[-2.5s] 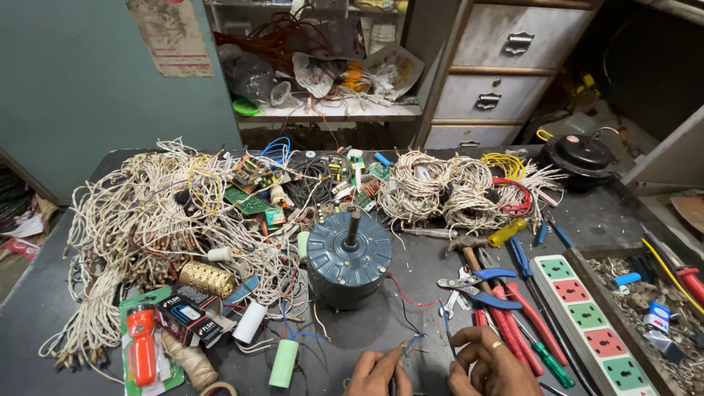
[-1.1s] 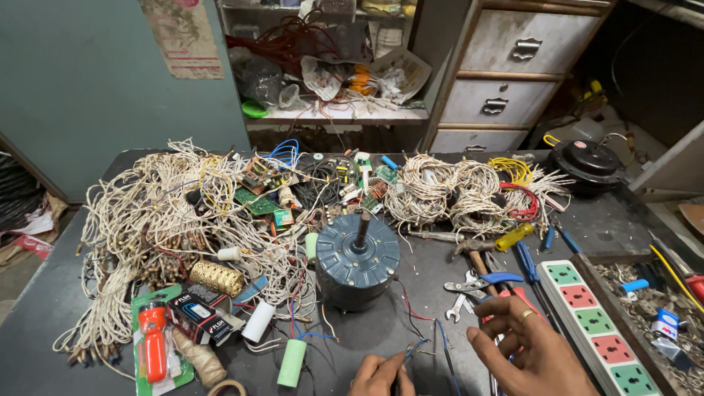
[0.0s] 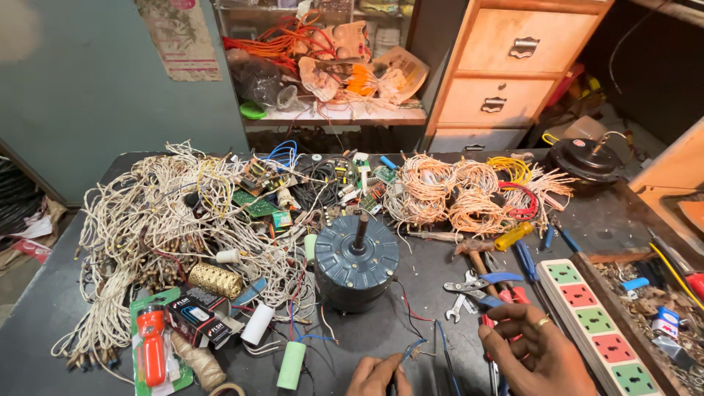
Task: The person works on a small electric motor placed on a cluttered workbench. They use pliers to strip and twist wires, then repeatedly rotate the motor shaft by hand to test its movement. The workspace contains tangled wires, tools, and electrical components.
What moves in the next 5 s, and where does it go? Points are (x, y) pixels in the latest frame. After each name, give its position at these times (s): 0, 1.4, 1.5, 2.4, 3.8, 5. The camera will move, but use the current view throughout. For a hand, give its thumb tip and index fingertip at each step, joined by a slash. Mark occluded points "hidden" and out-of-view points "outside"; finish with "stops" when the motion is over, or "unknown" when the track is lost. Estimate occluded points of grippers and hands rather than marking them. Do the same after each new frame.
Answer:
right hand: (482, 331)/(494, 317) (350, 218)/(383, 216) (348, 223)/(368, 206) (356, 229)/(361, 218) (348, 226)/(376, 221) (493, 273)/(511, 259)

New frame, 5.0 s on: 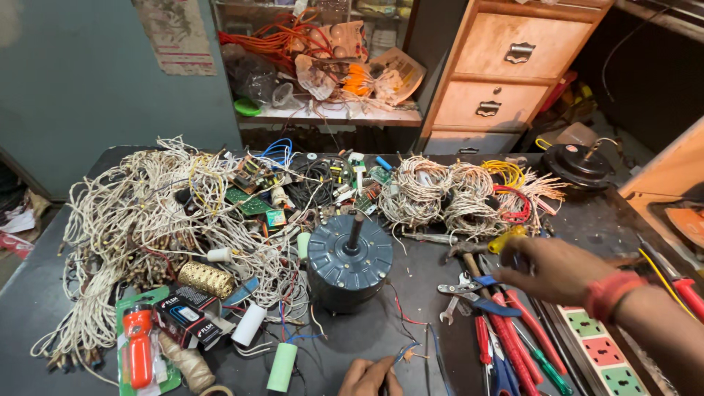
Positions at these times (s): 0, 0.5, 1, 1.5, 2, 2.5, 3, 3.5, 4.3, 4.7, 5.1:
red-handled pliers: (514, 311) (514, 311) (514, 311) (529, 303) (579, 256) (454, 215) (430, 225) (433, 224) (525, 271) (544, 291) (564, 295)
left hand: (385, 371)/(388, 356) (387, 374)/(388, 357) (386, 372)/(388, 357) (386, 372)/(387, 357) (388, 372)/(389, 356) (388, 371)/(389, 357) (393, 373)/(394, 359) (390, 376)/(392, 358) (391, 373)/(392, 356) (395, 366)/(397, 350) (400, 365)/(402, 347)
right hand: (489, 276)/(506, 262) (510, 307)/(515, 284) (526, 355)/(541, 312) (525, 326)/(546, 317) (578, 292)/(595, 278) (468, 264)/(479, 215) (440, 278)/(456, 224) (443, 273)/(449, 216) (522, 311)/(534, 270) (542, 327)/(562, 290) (565, 338)/(579, 298)

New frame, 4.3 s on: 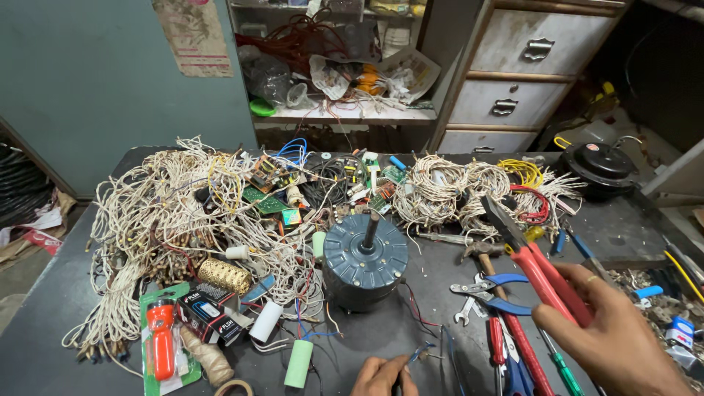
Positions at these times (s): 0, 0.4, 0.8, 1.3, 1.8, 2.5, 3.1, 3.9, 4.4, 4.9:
red-handled pliers: (536, 264) (556, 284) (575, 290) (551, 289) (435, 231) (516, 267) (565, 352) (568, 358) (566, 357) (556, 353)
left hand: (400, 372)/(401, 355) (405, 365)/(407, 349) (410, 364)/(412, 346) (402, 368)/(405, 348) (402, 369)/(406, 350) (401, 368)/(404, 351) (401, 369)/(403, 352) (410, 363)/(411, 345) (404, 368)/(407, 349) (402, 368)/(405, 350)
right hand: (535, 311)/(547, 270) (555, 327)/(576, 290) (579, 339)/(594, 299) (555, 339)/(573, 296) (446, 288)/(446, 217) (516, 296)/(538, 283) (566, 369)/(582, 358) (570, 380)/(592, 370) (567, 379)/(593, 369) (557, 386)/(589, 369)

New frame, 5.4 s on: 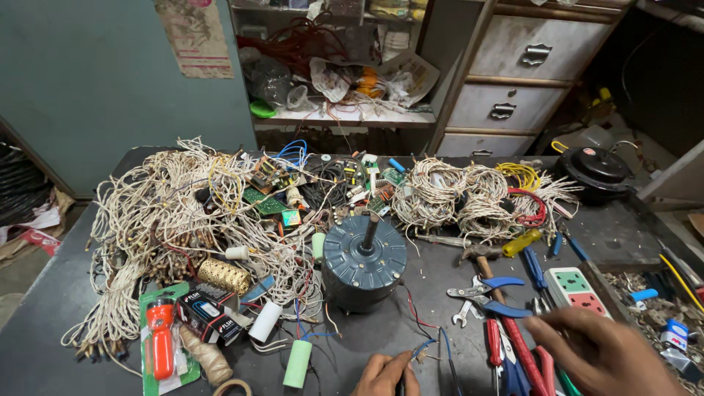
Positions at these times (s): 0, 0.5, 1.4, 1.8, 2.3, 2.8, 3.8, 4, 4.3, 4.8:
right hand: (533, 332)/(533, 330) (380, 203)/(388, 195) (390, 198)/(398, 193) (368, 226)/(367, 203) (373, 229)/(370, 210) (373, 228)/(371, 213) (371, 229)/(370, 215) (368, 227)/(372, 214) (360, 227)/(380, 215) (358, 227)/(383, 220)

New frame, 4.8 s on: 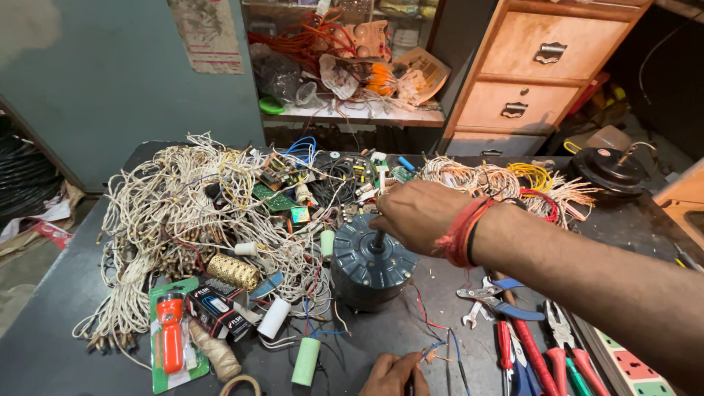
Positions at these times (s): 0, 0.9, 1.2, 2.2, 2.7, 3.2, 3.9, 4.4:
right hand: (370, 227)/(396, 221) (368, 221)/(404, 204) (371, 245)/(399, 216) (379, 228)/(400, 218) (381, 232)/(389, 222) (370, 228)/(405, 220) (371, 231)/(391, 219) (372, 225)/(400, 223)

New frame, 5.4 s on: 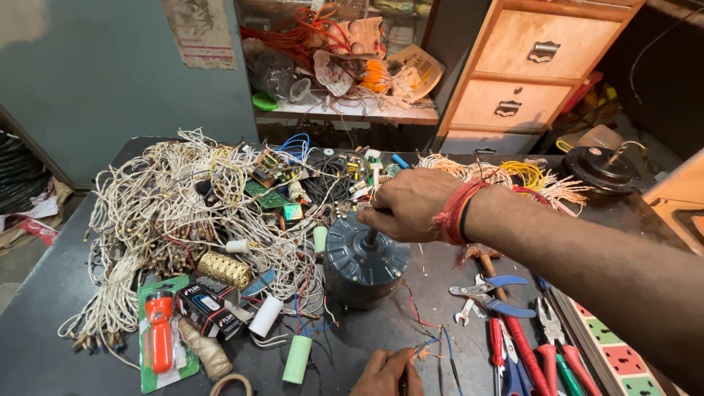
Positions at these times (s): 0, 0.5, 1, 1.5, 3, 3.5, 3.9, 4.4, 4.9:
right hand: (360, 219)/(396, 222) (365, 224)/(383, 212) (363, 226)/(387, 217) (356, 228)/(387, 212) (369, 228)/(376, 205) (369, 234)/(381, 208) (368, 228)/(380, 200) (366, 229)/(381, 217) (360, 212)/(392, 206)

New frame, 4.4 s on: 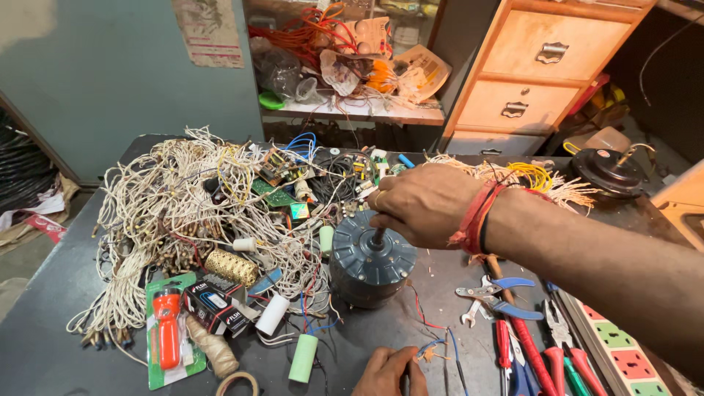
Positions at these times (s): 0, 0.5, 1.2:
right hand: (374, 228)/(389, 217) (369, 210)/(400, 206) (376, 226)/(387, 210)

